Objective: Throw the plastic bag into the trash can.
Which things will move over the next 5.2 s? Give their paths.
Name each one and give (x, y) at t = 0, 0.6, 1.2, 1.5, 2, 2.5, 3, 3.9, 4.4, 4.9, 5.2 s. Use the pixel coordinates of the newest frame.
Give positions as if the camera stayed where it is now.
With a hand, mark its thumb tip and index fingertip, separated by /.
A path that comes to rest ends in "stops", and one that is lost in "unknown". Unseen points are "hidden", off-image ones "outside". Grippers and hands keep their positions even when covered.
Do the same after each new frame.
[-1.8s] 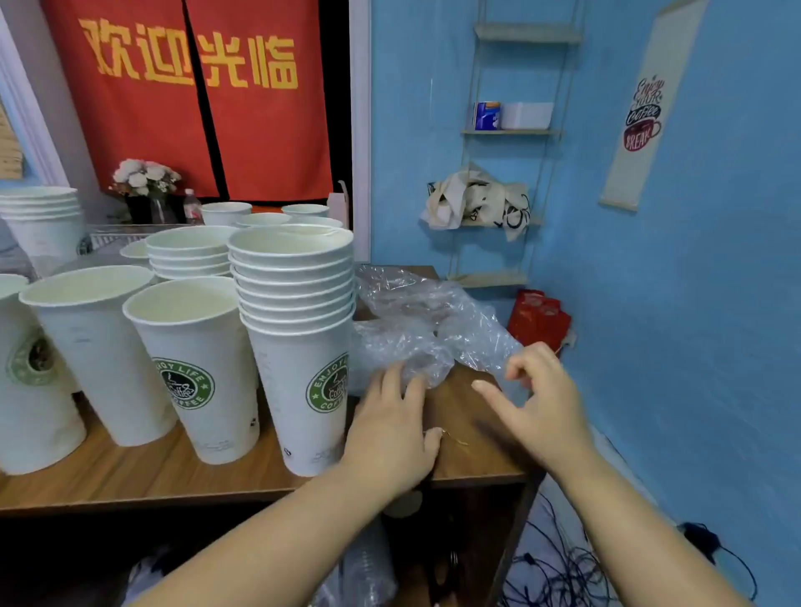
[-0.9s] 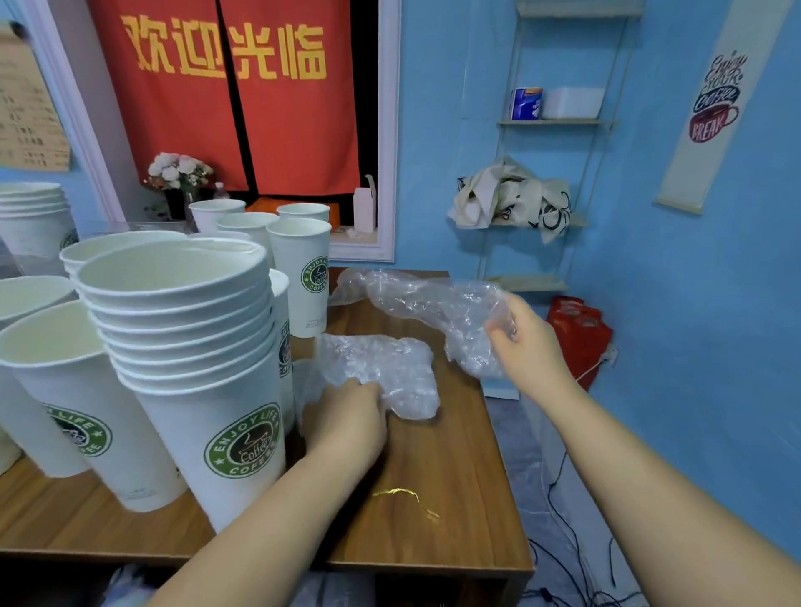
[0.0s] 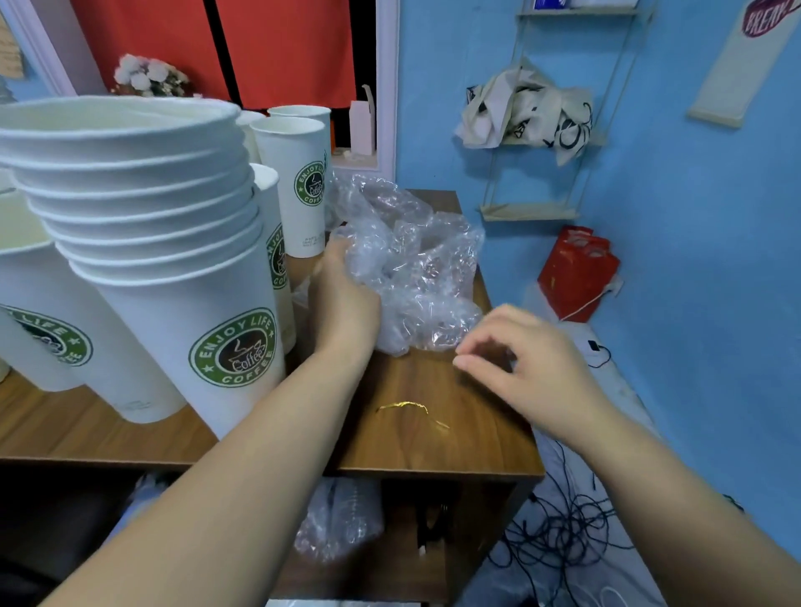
crumpled clear plastic bags: (407, 269) (402, 290) (436, 305) (465, 342) outside outside outside outside outside outside outside
gold twist tie: (416, 408) (416, 408) (506, 312) (543, 321) outside outside hidden hidden hidden hidden hidden
left hand: (348, 285)/(358, 243) (357, 306)/(363, 266) (387, 312)/(419, 281) (459, 338)/(473, 336) (581, 550)/(638, 487) outside outside outside outside outside outside
right hand: (450, 356)/(452, 350) (371, 417)/(400, 408) (506, 320)/(504, 333) (538, 328)/(537, 338) outside outside outside outside outside outside outside

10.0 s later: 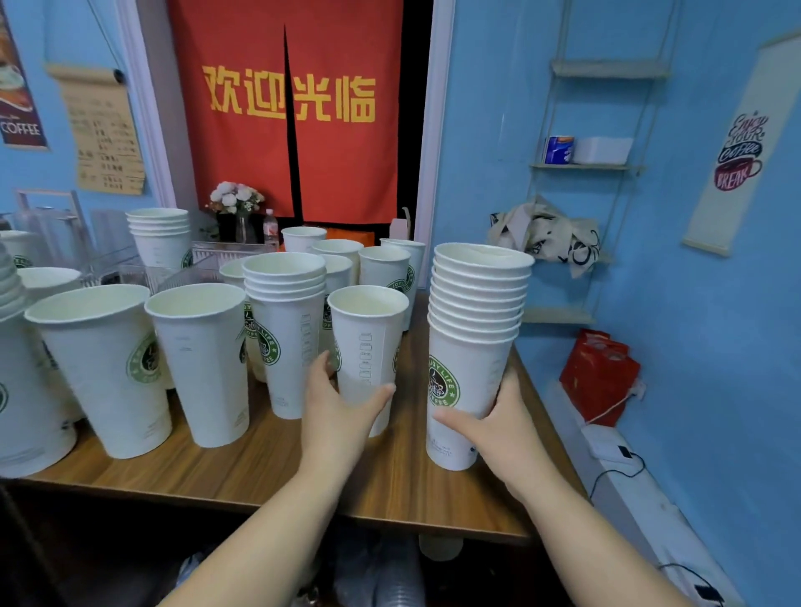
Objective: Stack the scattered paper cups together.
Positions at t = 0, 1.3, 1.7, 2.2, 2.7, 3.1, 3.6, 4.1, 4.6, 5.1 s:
tall stack of white paper cups: (468, 354) (482, 355) (463, 359) (440, 340) (441, 341) (459, 346) (456, 347) (467, 347) (491, 350) (446, 344)
white paper cup with green logo: (461, 403) (485, 404) (461, 399) (433, 382) (433, 384) (447, 391) (448, 390) (469, 387) (505, 393) (456, 391)
white paper cup with green logo: (367, 357) (480, 180) (473, 232) (453, 233) (454, 236) (474, 238) (471, 239) (464, 238) (456, 254) (422, 245)
short stack of four paper cups: (287, 332) (287, 332) (287, 332) (287, 332) (299, 312) (353, 323) (384, 333) (308, 197) (354, 132) (393, 185)
left hand: (391, 386)/(326, 345) (508, 250)/(481, 228) (489, 245)/(464, 221) (347, 297)/(310, 251) (330, 305)/(308, 285) (376, 321)/(344, 287) (417, 346)/(343, 282) (326, 195)/(329, 196) (386, 120)/(360, 148) (441, 223)/(397, 211)
right hand: (430, 414)/(473, 358) (462, 426)/(485, 362) (440, 419)/(466, 366) (408, 395)/(446, 351) (406, 406)/(446, 355) (423, 412)/(458, 360) (422, 410)/(458, 358) (444, 415)/(478, 356) (479, 424)/(504, 349) (439, 418)/(463, 356)

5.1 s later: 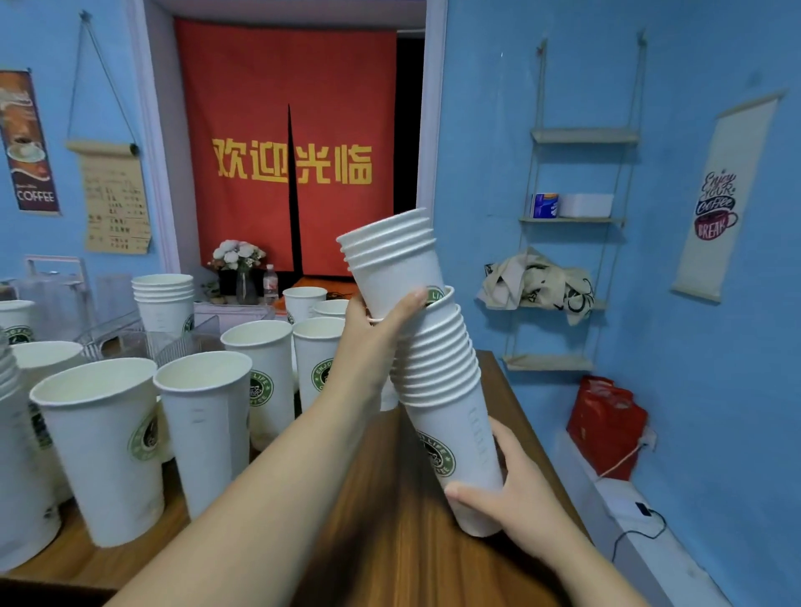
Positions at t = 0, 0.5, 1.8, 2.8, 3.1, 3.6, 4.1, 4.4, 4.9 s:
tall stack of white paper cups: (451, 413) (403, 406) (428, 365) stops
white paper cup with green logo: (463, 463) (400, 445) (399, 408) stops
white paper cup with green logo: (423, 313) (402, 303) (439, 293) stops
short stack of four paper cups: (394, 263) (399, 271) (441, 263) stops
white paper cup with green logo: (208, 428) (208, 428) (208, 428) (218, 412) (247, 406) (278, 418) (303, 420) (338, 439) (340, 438)
white paper cup with green logo: (319, 359) (319, 359) (319, 359) (220, 351) (241, 290) (197, 327) (214, 381) (253, 382) (285, 375)
left hand: (441, 298)/(398, 282) (436, 366)/(378, 296) (281, 459)/(247, 433) (259, 460)/(205, 404) (270, 456)/(226, 391) (307, 472)/(260, 397) (327, 469)/(296, 395) (281, 407)/(230, 383) (295, 411)/(251, 386)
right hand: (447, 493)/(468, 423) (389, 478)/(411, 411) (374, 490)/(384, 457) (305, 373)/(345, 331) (322, 302)/(368, 271) (302, 358)/(342, 312) (286, 435)/(335, 370) (316, 426)/(371, 362) (320, 478)/(363, 408)

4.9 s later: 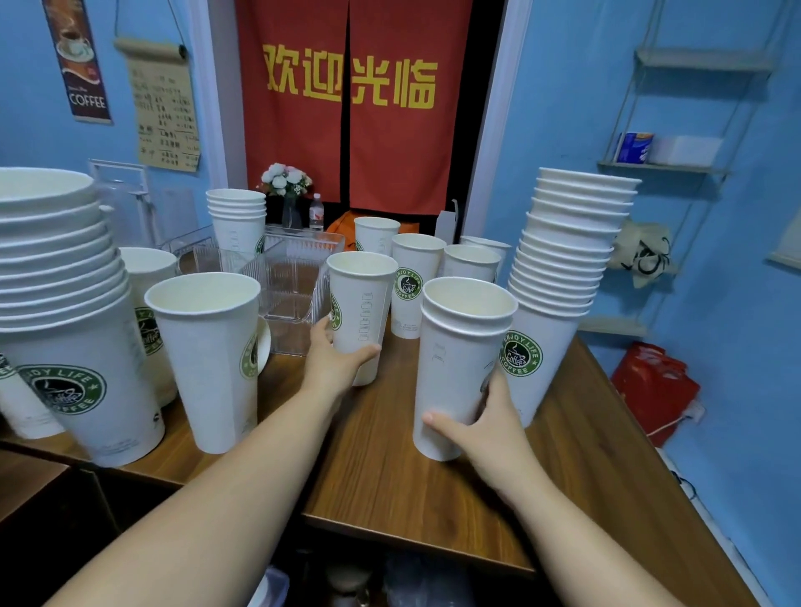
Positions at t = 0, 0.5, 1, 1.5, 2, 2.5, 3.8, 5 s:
white paper cup with green logo: (453, 382) (489, 396) (506, 401) (481, 392) (447, 384) (425, 373) (480, 386) (487, 389)
white paper cup with green logo: (467, 308) (481, 312) (477, 322) (457, 315) (446, 309) (433, 301) (457, 330) (504, 323)
white paper cup with green logo: (359, 315) (340, 243) (378, 234) (433, 251) (455, 287) (436, 287) (464, 311) (504, 311)
white paper cup with green logo: (212, 360) (212, 360) (212, 360) (212, 360) (212, 360) (212, 360) (400, 227) (514, 290)
left hand: (378, 346)/(330, 315) (357, 266)/(358, 267) (397, 252)/(390, 257) (459, 293)/(419, 271) (422, 260)/(423, 257) (310, 347)/(262, 309) (459, 269)/(406, 250) (379, 332)/(358, 298)
right hand: (420, 418)/(464, 352) (463, 448)/(492, 366) (483, 445)/(512, 359) (454, 436)/(488, 352) (421, 420)/(458, 355) (394, 399)/(439, 343) (451, 430)/(490, 348) (449, 427)/(504, 377)

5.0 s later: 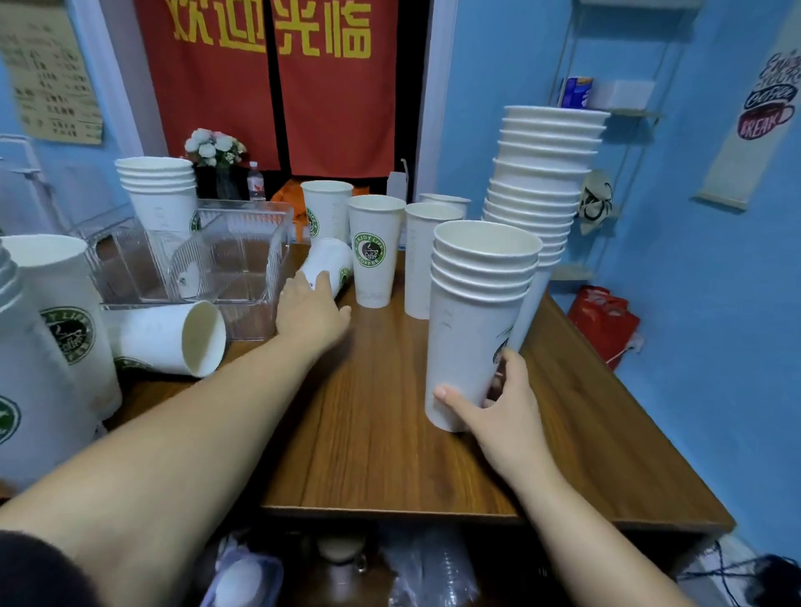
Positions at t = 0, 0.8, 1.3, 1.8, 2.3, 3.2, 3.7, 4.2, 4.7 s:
white paper cup with green logo: (468, 350) (471, 352) (492, 364) (534, 366) (548, 369) (572, 364) stops
white paper cup with green logo: (481, 280) (482, 283) (508, 292) (536, 290) (557, 292) (602, 299) stops
white paper cup with green logo: (483, 267) (484, 268) (510, 279) (536, 275) (556, 277) (606, 285) stops
white paper cup with green logo: (487, 244) (488, 244) (517, 254) (538, 250) (561, 260) (610, 269) stops
white paper cup with green logo: (325, 267) (323, 288) (338, 207) (425, 135) (561, 205) (613, 243) stops
left hand: (345, 304)/(317, 271) (351, 303)/(297, 291) (370, 297)/(367, 247) (506, 181)/(461, 178) (593, 228)/(526, 183) (592, 352)/(547, 264) (419, 317)/(394, 285) (388, 284)/(348, 255) (400, 265)/(365, 224)
right hand: (433, 393)/(481, 335) (434, 393)/(480, 338) (460, 408)/(501, 347) (514, 407)/(555, 339) (530, 407)/(564, 339) (540, 411)/(587, 356) (448, 418)/(462, 385) (401, 286)/(469, 271) (398, 278)/(451, 269)

